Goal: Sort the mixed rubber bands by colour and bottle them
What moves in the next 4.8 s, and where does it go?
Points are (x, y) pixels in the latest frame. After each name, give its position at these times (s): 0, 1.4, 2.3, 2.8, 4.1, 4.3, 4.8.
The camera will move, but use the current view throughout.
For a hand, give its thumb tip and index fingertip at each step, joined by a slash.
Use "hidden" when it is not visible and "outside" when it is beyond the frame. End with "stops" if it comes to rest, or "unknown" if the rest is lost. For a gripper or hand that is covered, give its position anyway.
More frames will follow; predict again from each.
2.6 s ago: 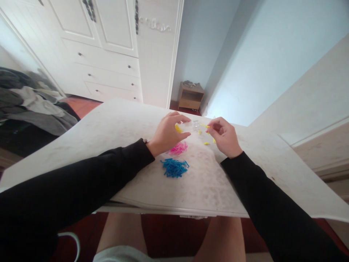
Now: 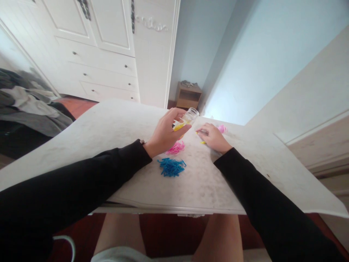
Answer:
small clear bottle: (186, 120) (187, 123) (187, 130) (187, 132) (181, 116) (182, 116) (183, 120)
few yellow rubber bands: (203, 143) (213, 139) (205, 126) (198, 130) hidden hidden hidden
left hand: (188, 125)/(187, 117) (189, 128)/(188, 119) (186, 134)/(190, 125) (188, 137)/(193, 128) (183, 119)/(178, 110) (185, 121)/(181, 111) (186, 126)/(182, 115)
right hand: (198, 134)/(196, 133) (213, 139)/(217, 144) (205, 130)/(207, 132) (200, 132)/(199, 133) (187, 151)/(191, 156) (181, 160)/(187, 164) (181, 164)/(184, 163)

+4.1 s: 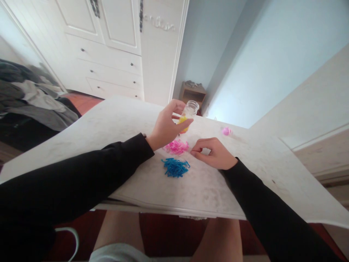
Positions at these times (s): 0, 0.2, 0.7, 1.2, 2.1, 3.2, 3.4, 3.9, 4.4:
small clear bottle: (188, 116) (188, 116) (190, 120) (190, 120) (191, 121) (189, 123) (190, 125) (192, 131) (193, 136)
clump of blue rubber bands: hidden hidden hidden hidden (178, 169) (191, 156) (201, 149) (212, 138) (204, 134)
left hand: (189, 119)/(184, 110) (191, 122)/(187, 111) (192, 126)/(189, 115) (192, 126)/(189, 115) (192, 127)/(190, 117) (192, 130)/(192, 119) (192, 132)/(192, 121) (192, 137)/(195, 128) (194, 142)/(198, 133)
right hand: (192, 152)/(195, 157) (186, 160)/(191, 165) (185, 165)/(189, 164) (186, 164)/(189, 165) (178, 173)/(175, 167) (194, 155)/(193, 153) (201, 147)/(202, 145) (211, 135)/(214, 134) (203, 137)/(207, 135)

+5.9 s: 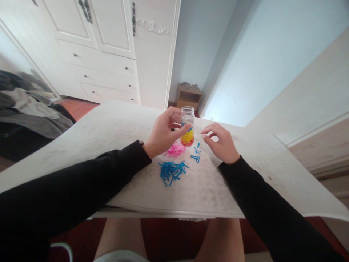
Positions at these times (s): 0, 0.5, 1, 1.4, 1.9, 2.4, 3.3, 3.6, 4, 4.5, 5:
small clear bottle: (188, 127) (186, 126) (187, 127) (187, 127) (188, 127) (188, 128) (189, 128) (188, 132) (189, 136) (189, 137) (184, 120)
clump of blue rubber bands: (187, 127) (182, 126) (184, 127) (184, 129) (185, 129) (184, 130) (185, 131) (184, 134) (186, 137) hidden hidden
few blue rubber bands: (196, 156) (196, 156) (196, 156) (196, 156) (195, 156) (192, 156) (195, 154) (207, 132) (198, 136) (196, 138) hidden
left hand: (191, 125)/(185, 117) (190, 126)/(185, 117) (191, 129)/(187, 118) (191, 130)/(187, 120) (192, 131)/(188, 120) (192, 132)/(188, 121) (192, 134)/(193, 122) (192, 137)/(193, 127) (193, 142)/(196, 131) (193, 142)/(196, 132) (188, 121)/(182, 112)
right hand: (204, 135)/(202, 136) (203, 147)/(197, 148) (198, 151)/(196, 148) (202, 152)/(198, 149) (195, 152)/(193, 148) (196, 156)/(193, 152) (199, 154)/(198, 151) (207, 133)/(212, 133) (204, 137)/(203, 139) (204, 136)/(205, 137) (193, 151)/(193, 152)

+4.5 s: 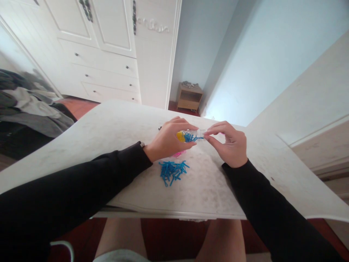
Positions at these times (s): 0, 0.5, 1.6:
small clear bottle: (190, 136) (185, 120) (186, 128)
left hand: (194, 142)/(197, 132) (189, 120)/(183, 111) (189, 134)/(190, 124)
right hand: (205, 136)/(207, 136) (194, 151)/(194, 152) (201, 150)/(202, 150)

